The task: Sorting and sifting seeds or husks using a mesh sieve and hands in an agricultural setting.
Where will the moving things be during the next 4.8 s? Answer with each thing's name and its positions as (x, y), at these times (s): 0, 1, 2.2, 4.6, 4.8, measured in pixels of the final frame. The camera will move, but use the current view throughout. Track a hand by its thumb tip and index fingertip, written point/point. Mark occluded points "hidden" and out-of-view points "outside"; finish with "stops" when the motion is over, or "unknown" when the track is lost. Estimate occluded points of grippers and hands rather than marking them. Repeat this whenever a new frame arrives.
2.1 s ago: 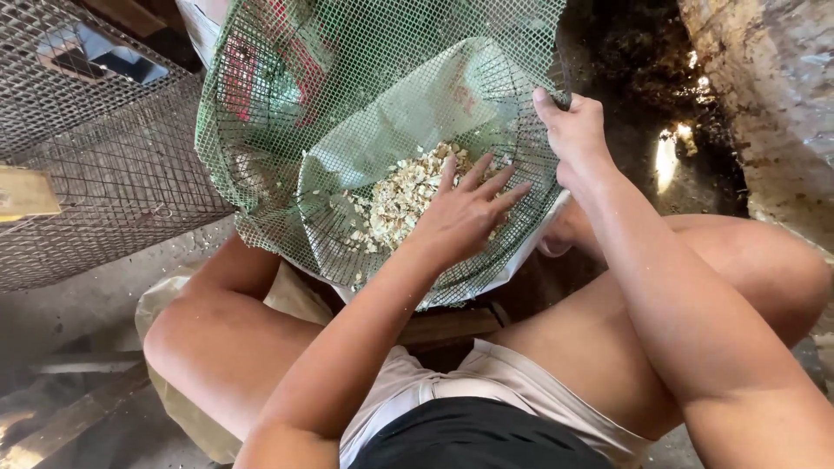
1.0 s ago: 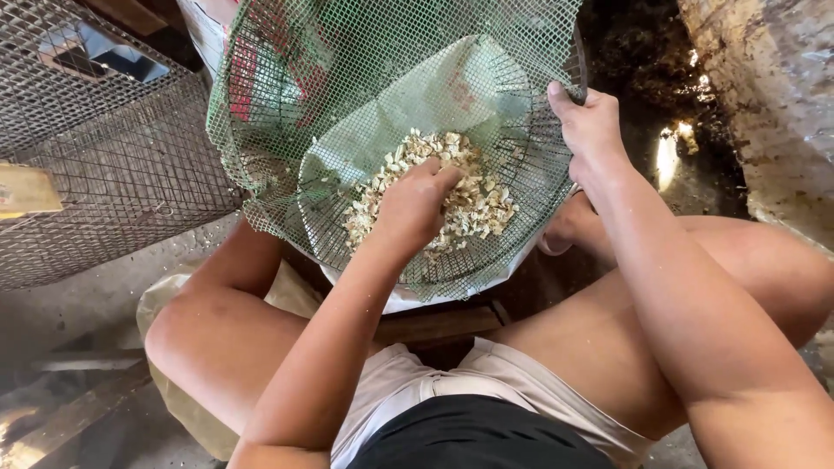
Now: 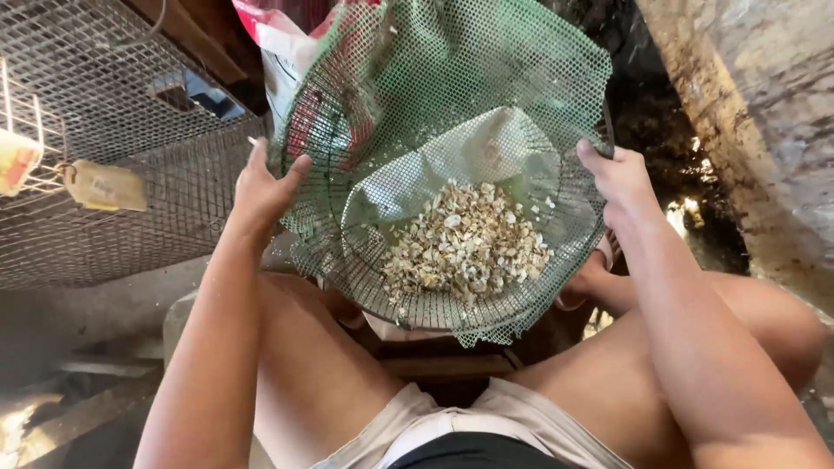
round wire sieve lined with green mesh: (443, 163) (443, 169) (444, 161) hidden (475, 155)
pile of pale seed husks: (465, 244) (447, 225) (450, 222) (456, 198) (449, 198)
left hand: (311, 160)/(262, 142) (335, 156)/(313, 155) (321, 116)/(304, 148) unknown
right hand: (582, 140)/(583, 160) (544, 159)/(548, 149) (604, 90)/(621, 142) (449, 226)/(401, 226) (433, 204)/(403, 200)

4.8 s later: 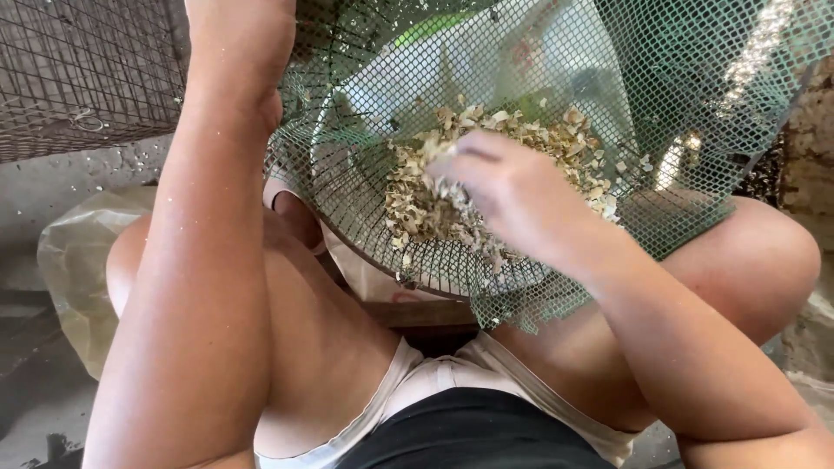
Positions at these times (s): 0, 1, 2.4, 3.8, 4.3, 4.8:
round wire sieve lined with green mesh: (521, 85) (522, 82) (527, 89) (529, 83) (519, 68) (511, 65)
pile of pale seed husks: (502, 180) (496, 173) (491, 180) (482, 180) (485, 180) (473, 177)
left hand: (307, 32)/(282, 34) (324, 63)/(303, 63) (373, 36)/(357, 36) (372, 75)/(366, 77) outside unknown
right hand: (471, 181)/(427, 173) (418, 217)/(398, 203) (534, 208)/(466, 173) (535, 194)/(479, 179) (555, 287)/(528, 273) (524, 242)/(486, 232)

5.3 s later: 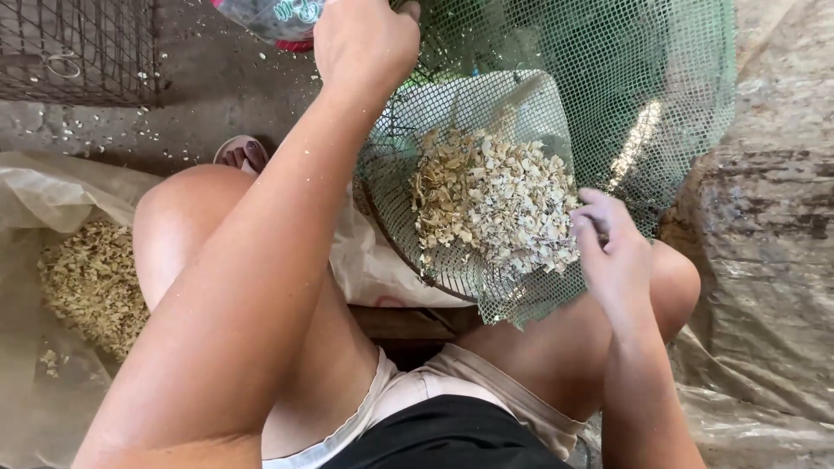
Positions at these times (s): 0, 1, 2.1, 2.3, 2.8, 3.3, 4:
left hand: (408, 9)/(398, 2) (414, 8)/(391, 20) (410, 6)/(376, 20) outside/(400, 5) outside outside outside
right hand: (578, 223)/(574, 199) (541, 241)/(530, 243) (548, 180)/(519, 143) (530, 156)/(530, 114) (535, 209)/(500, 183) (584, 219)/(547, 182) (597, 178)/(580, 154)

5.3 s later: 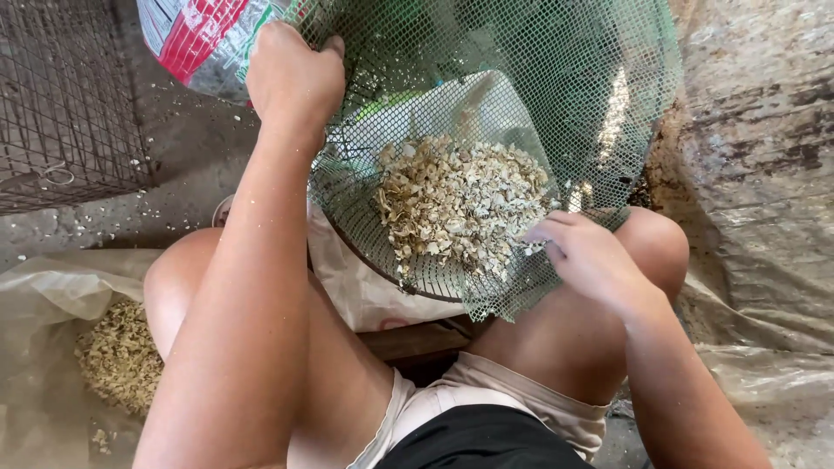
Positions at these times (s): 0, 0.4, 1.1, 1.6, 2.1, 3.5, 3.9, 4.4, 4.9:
round wire sieve lined with green mesh: (489, 117) (486, 113) (477, 111) (479, 112) (482, 114) (496, 114) (524, 102) (521, 104) (550, 103)
pile of pale seed husks: (463, 205) (455, 204) (462, 204) (456, 206) (464, 203) (502, 218) (526, 213) (535, 208) (512, 206)
left hand: (335, 41)/(306, 64) (335, 39)/(307, 66) (336, 37)/(310, 65) (335, 40)/(309, 70) (335, 33)/(313, 63) (302, 9)/(252, 6) (302, 19)/outside (524, 252)/(583, 196) (479, 181)/(517, 166)
right hand: (559, 244)/(523, 241) (531, 197)/(520, 167) (448, 210)/(415, 186) (481, 177)/(433, 135) (411, 233)/(388, 224) (635, 159)/(622, 150) (632, 160)/(627, 146) (618, 175)/(617, 146) (633, 176)/(633, 161)

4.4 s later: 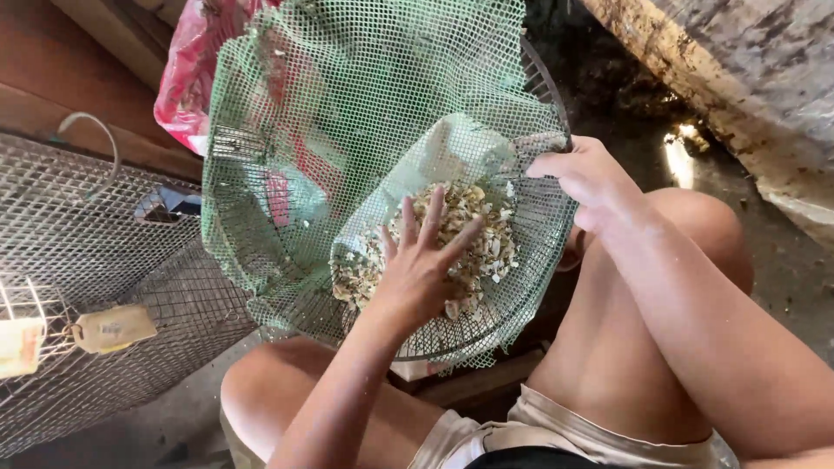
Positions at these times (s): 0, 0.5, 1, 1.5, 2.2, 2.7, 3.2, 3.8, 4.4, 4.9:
round wire sieve lined with green mesh: (384, 176) (394, 169) (396, 168) (399, 166) (389, 189) (390, 194) (411, 191) (393, 212) (381, 225) (379, 228)
pile of pale seed husks: (437, 250) (449, 245) (449, 241) (451, 238) (435, 252) (436, 258) (463, 261) (454, 276) (452, 274) (459, 271)
left hand: (448, 290)/(483, 218) (407, 238)/(433, 212) (410, 234)/(425, 198) (414, 229)/(422, 199) (326, 229)/(320, 206) (371, 265)/(358, 236) (279, 275)/(270, 252) (305, 276)/(298, 253) (406, 328)/(444, 251) (390, 287)/(411, 260)
right hand: (520, 178)/(518, 148) (531, 175)/(530, 158) (531, 173)/(535, 161) (529, 175)/(536, 165) (516, 170)/(518, 161) (503, 176)/(513, 165) (542, 166)/(543, 154) (513, 179)/(521, 169) (508, 182)/(524, 171) (503, 180)/(527, 165)

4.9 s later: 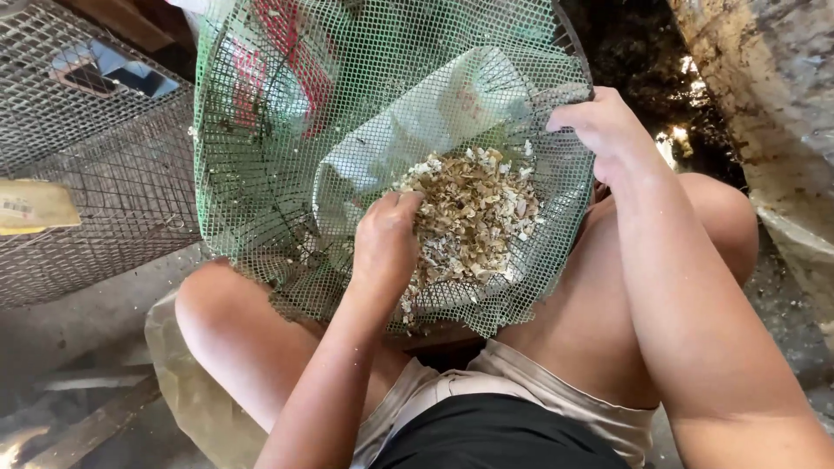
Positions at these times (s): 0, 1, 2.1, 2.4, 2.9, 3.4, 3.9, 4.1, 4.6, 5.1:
round wire sieve lined with green mesh: (391, 150) (393, 146) (390, 143) (390, 142) (393, 143) (401, 136) stops
pile of pale seed husks: (465, 218) (466, 217) (446, 219) (448, 218) (460, 227) (461, 209) (446, 198) (443, 201) (445, 206) (445, 208)
left hand: (387, 219)/(415, 195) (418, 218)/(433, 188) (462, 205)/(499, 192) (447, 203)/(485, 188) (465, 201)/(485, 176) (492, 232)/(508, 194) (535, 243)/(565, 207) (534, 240)/(556, 208) (520, 234)/(543, 216) (518, 231)/(535, 224)
right hand: (542, 128)/(578, 116) (546, 127)/(580, 113) (546, 126)/(584, 111) (545, 123)/(577, 112) (539, 133)/(537, 108) (549, 116)/(552, 114) (542, 110)/(553, 104) (545, 109)/(556, 106) (550, 106)/(558, 98) (553, 107)/(559, 94)

